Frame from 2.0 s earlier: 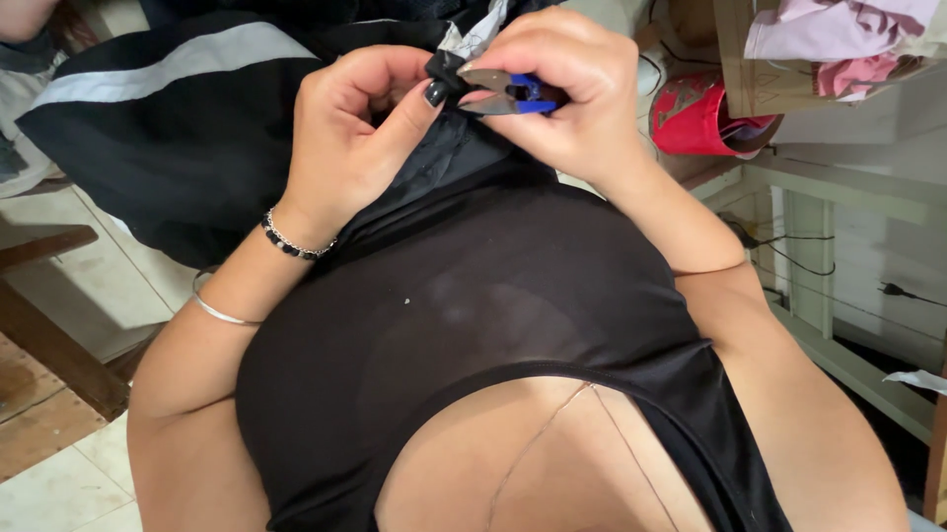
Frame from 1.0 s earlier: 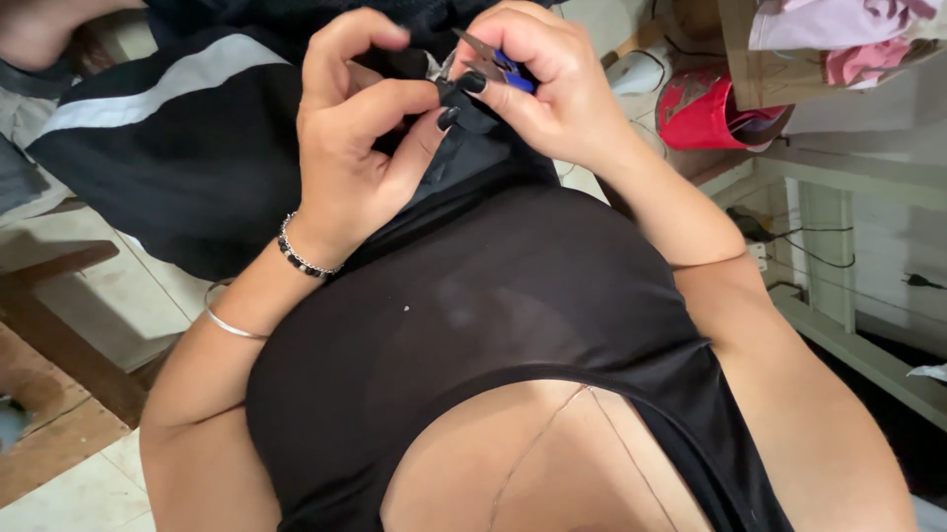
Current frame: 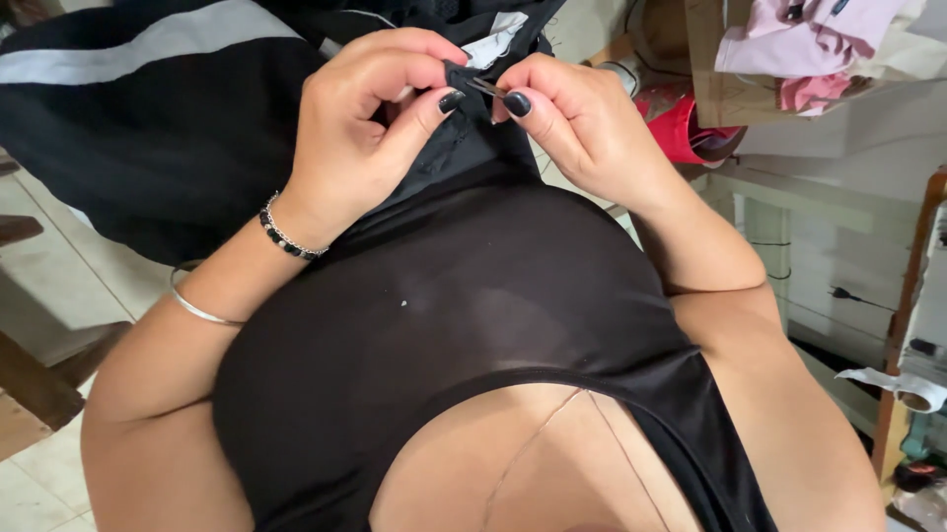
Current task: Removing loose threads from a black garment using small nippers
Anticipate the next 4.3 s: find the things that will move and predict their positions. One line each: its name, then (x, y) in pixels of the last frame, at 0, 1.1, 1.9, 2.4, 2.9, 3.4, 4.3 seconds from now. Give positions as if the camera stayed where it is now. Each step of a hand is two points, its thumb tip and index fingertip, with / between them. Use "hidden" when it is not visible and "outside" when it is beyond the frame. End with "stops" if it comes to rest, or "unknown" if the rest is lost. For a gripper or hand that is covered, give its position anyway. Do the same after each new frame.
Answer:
black jacket with white stripe: (252, 111) (245, 117) (249, 108) (250, 110) (260, 105) (260, 107) (270, 105)
blue-handled thread nippers: (494, 92) (487, 99) (500, 107) (498, 106) (490, 103) (496, 107) (585, 104)
left hand: (449, 86)/(446, 97) (455, 98)/(456, 100) (455, 98)/(453, 105) (459, 99)/(452, 109) (457, 105)/(454, 114) (458, 99)/(451, 110) (458, 114)/(455, 115)
right hand: (515, 96)/(499, 113) (504, 90)/(505, 135) (515, 110)/(506, 130) (512, 110)/(503, 131) (501, 108)/(502, 133) (511, 109)/(503, 137) (522, 125)/(525, 86)

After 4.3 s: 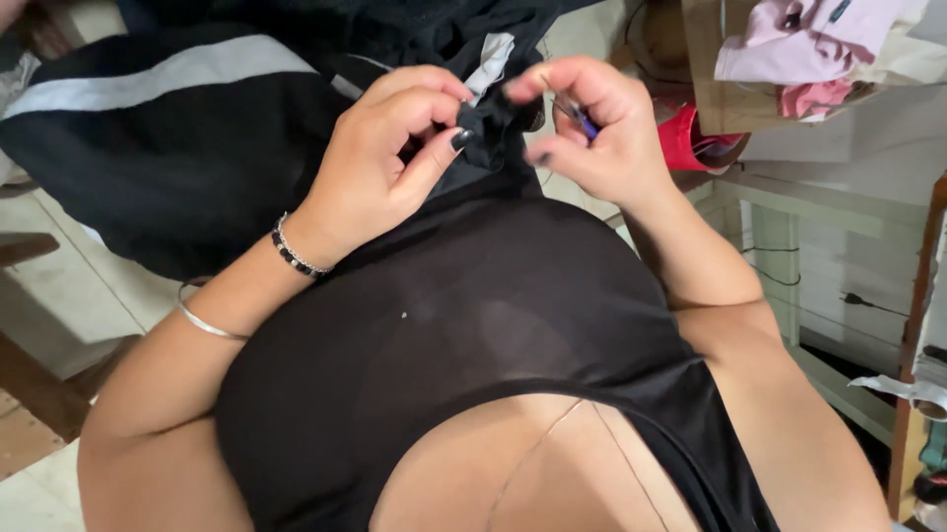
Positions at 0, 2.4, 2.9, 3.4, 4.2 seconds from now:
black jacket with white stripe: (274, 126) (368, 99) (338, 115) (313, 129) (290, 62)
blue-handled thread nippers: (579, 117) hidden hidden hidden (624, 91)
left hand: (455, 130)/(452, 131) (303, 87)/(311, 139) unknown

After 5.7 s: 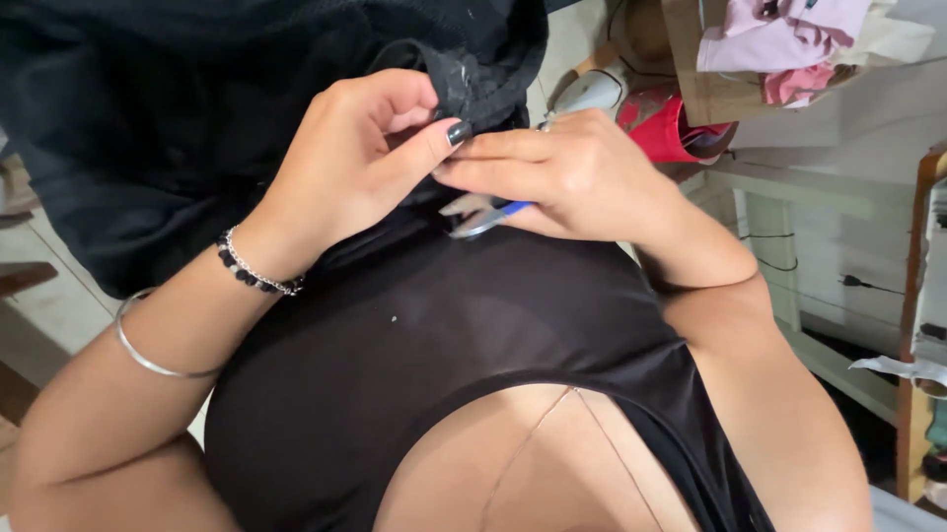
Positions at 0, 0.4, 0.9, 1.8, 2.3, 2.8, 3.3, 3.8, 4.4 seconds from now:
black jacket with white stripe: (244, 111) (250, 146) (253, 150) (251, 125) (255, 128) (265, 128) (273, 123) (286, 137) (288, 144)
blue-handled thread nippers: (488, 213) (526, 121) (543, 99) (541, 100) (540, 101) (528, 108) (517, 82) (524, 162) (511, 169)
left hand: (454, 125)/(405, 150) (437, 162)/(421, 169) (443, 162)/(445, 180) (450, 138)/(455, 134) (451, 130)/(462, 125) (472, 149)/(477, 159) (475, 157)/(482, 158) (465, 152)/(472, 162) (479, 162)/(478, 165)
right hand: (479, 219)/(445, 173) (474, 145)/(483, 104) (491, 95)/(505, 98) unknown

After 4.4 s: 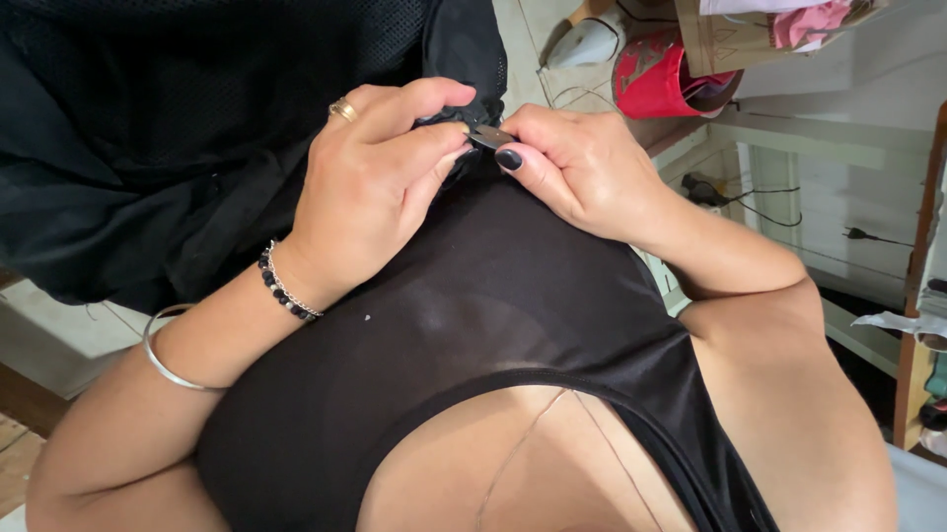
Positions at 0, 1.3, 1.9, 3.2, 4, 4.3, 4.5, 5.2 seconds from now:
black jacket with white stripe: (237, 126) (241, 123) (241, 121) (255, 119) (251, 115) (251, 120) (245, 128) (220, 100)
blue-handled thread nippers: (497, 140) (499, 158) (520, 113) (501, 140) (511, 141) (543, 143) (506, 159) (495, 131)
left hand: (461, 136)/(458, 140) (441, 139)/(451, 146) (462, 149)/(468, 160) (464, 126)/(462, 149) (454, 147)/(460, 150) (456, 147)/(455, 149) (452, 144)/(448, 154) (455, 151)/(451, 144)
right hand: (511, 151)/(509, 149) (494, 141)/(476, 116) (489, 129)/(488, 120) (520, 148)/(517, 174) (530, 152)/(529, 175) (497, 148)/(496, 122) (494, 137)/(474, 122) (466, 135)/(467, 122)

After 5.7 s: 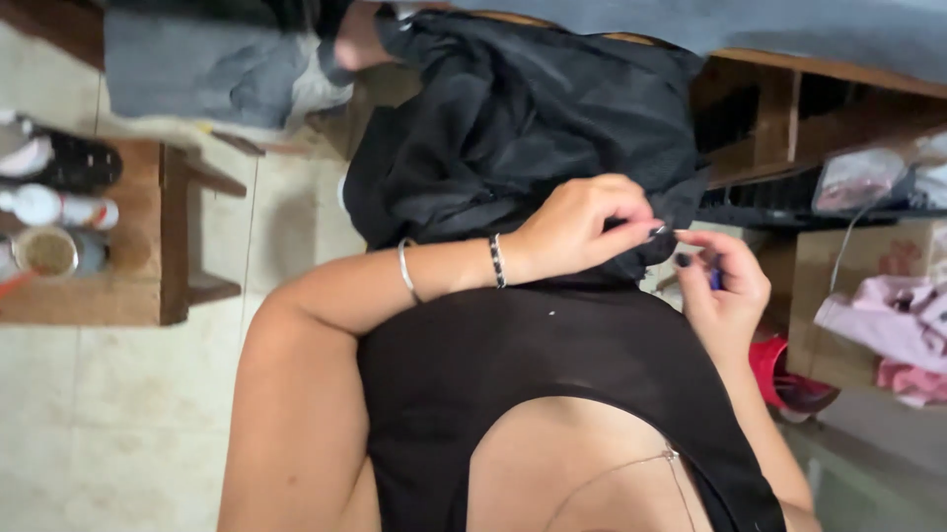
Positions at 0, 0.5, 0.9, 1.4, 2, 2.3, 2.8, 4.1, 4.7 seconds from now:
black jacket with white stripe: (525, 140) (518, 119) (528, 161) (532, 157) (525, 167) (525, 173) (532, 172) (538, 178) (554, 174)
blue-handled thread nippers: (712, 270) (685, 270) (727, 253) (669, 250) (661, 255) (657, 256) (655, 261) (681, 259) (695, 252)
left hand: (647, 225)/(643, 226) (632, 171)/(606, 176) (633, 220)/(626, 217) (629, 220)/(624, 215) (634, 239)/(630, 228) (633, 245)/(621, 240) (637, 251)/(623, 244) (631, 262)/(625, 258) (657, 257)/(631, 252)
right hand: (679, 254)/(678, 236) (710, 266)/(701, 245) (707, 254)/(731, 244) (676, 260)/(664, 251) (668, 265)/(658, 260) (667, 265)/(656, 265) (665, 265)/(653, 278) (654, 249)/(653, 254) (670, 240)/(669, 248)

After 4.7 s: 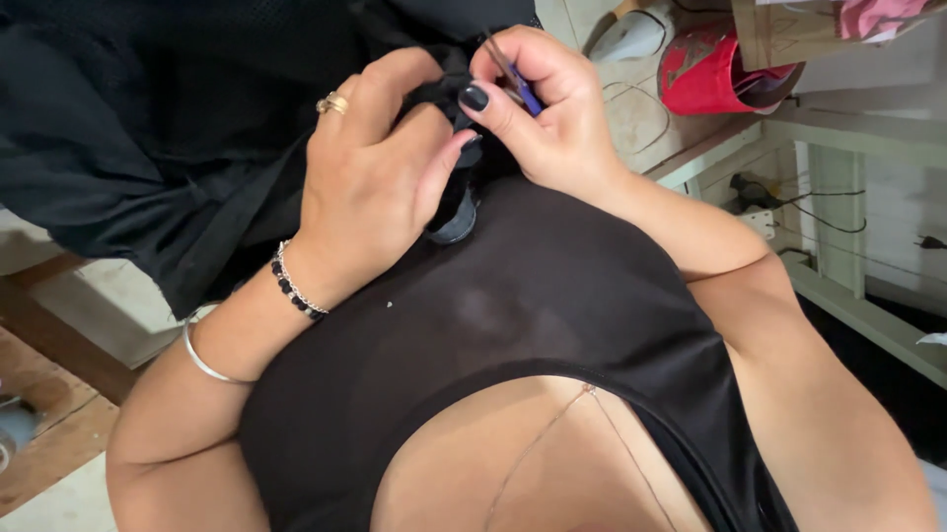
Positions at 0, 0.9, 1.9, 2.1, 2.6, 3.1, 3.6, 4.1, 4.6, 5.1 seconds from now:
black jacket with white stripe: (237, 118) (225, 97) (245, 111) (247, 123) (260, 121) (273, 119) (279, 118) (279, 115) (260, 118) (261, 118)
blue-handled thread nippers: (513, 77) (526, 82) (521, 140) (508, 141) (508, 135) (516, 146) (514, 144) (515, 149) (529, 119) (519, 85)
left hand: (463, 127)/(434, 135) (457, 120)/(442, 130) (463, 121)/(458, 140) (458, 130)/(461, 142) (469, 131)/(451, 154) (472, 134)/(459, 155) (477, 137)/(461, 167) (491, 152)/(480, 151) (477, 146)/(464, 148) (475, 163)/(476, 172)
right hand: (466, 88)/(482, 90) (479, 86)/(485, 90) (532, 154)/(517, 148) (527, 155)/(509, 159) (528, 142)/(510, 169) (536, 158)/(520, 178) (536, 147)/(523, 193) (532, 150)/(543, 196) (486, 127)/(492, 111) (489, 117)/(489, 115)

